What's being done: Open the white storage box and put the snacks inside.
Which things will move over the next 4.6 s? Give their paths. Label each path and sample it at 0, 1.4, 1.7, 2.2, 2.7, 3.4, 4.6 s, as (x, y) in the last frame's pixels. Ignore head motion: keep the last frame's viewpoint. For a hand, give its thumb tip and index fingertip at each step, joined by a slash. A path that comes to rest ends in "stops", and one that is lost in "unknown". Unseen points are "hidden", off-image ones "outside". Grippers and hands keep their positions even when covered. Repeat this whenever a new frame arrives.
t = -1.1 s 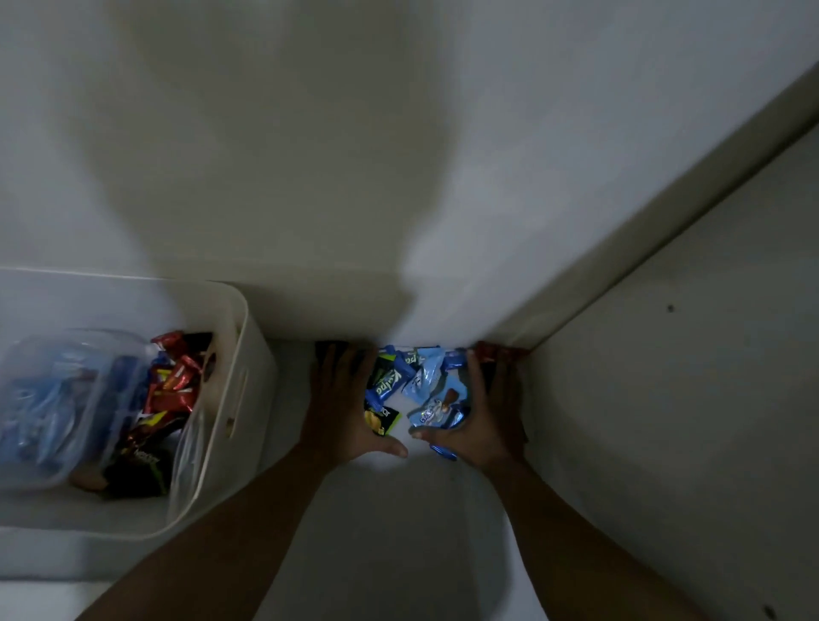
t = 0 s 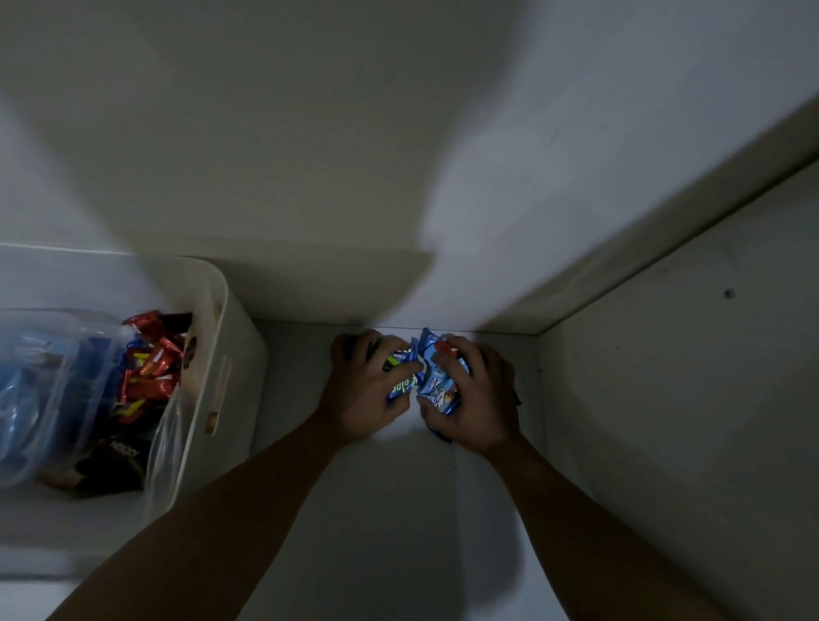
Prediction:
bunch of dark blue and green snack packets: (398, 373) (380, 361) (379, 361) (263, 321) (0, 445) outside hidden
bunch of light blue snack packets: (440, 375) (433, 354) (447, 344) (431, 259) (157, 281) (176, 318) (176, 318)
left hand: (406, 389)/(411, 366) (384, 369)/(384, 352) (390, 372)/(397, 354) (318, 325)/(289, 292) (29, 477)/(53, 431) (41, 441)/(67, 407) outside
right hand: (420, 398)/(437, 351) (422, 371)/(436, 328) (433, 369)/(445, 330) (376, 314)/(412, 244) outside (37, 247)/(104, 278) outside

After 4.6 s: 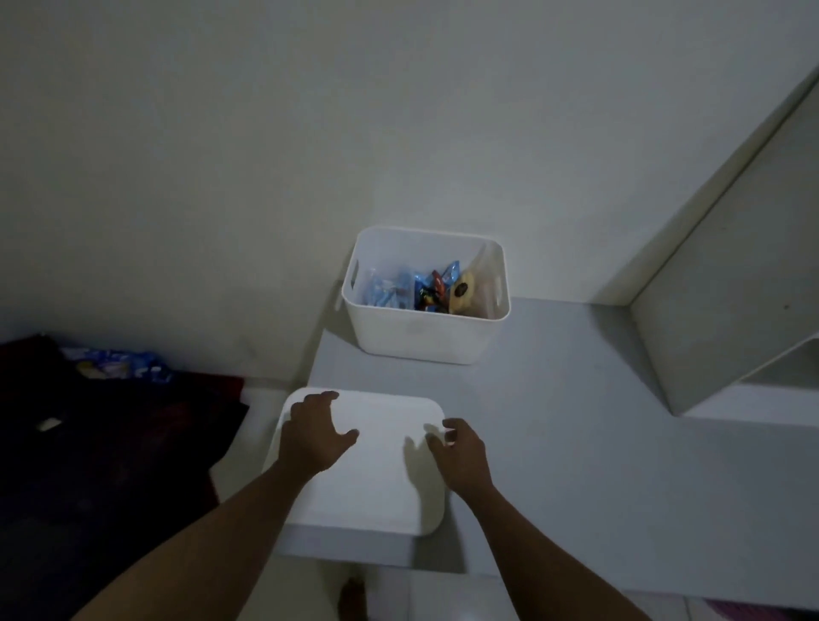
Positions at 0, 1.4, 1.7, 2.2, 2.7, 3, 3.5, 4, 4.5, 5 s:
white storage box lid: (362, 461) (431, 293) (430, 289) (428, 286) (424, 288) (426, 286) (426, 283) (427, 286) (428, 281) (430, 268)
left hand: (358, 431)/(334, 394) (379, 324)/(349, 272) (389, 302)/(368, 269) (383, 289)/(362, 263) (376, 286)/(359, 266) (378, 289)/(359, 267) (388, 292)/(360, 266) (402, 248)/(368, 222) (400, 250)/(369, 223) (427, 330)/(415, 298)
right hand: (427, 437)/(443, 426) (479, 310)/(507, 298) (485, 292)/(507, 284) (483, 288)/(501, 282) (483, 281)/(499, 268) (494, 283)/(501, 269) (501, 280)/(506, 266) (486, 247)/(498, 232) (488, 246)/(498, 233) (459, 310)/(462, 303)

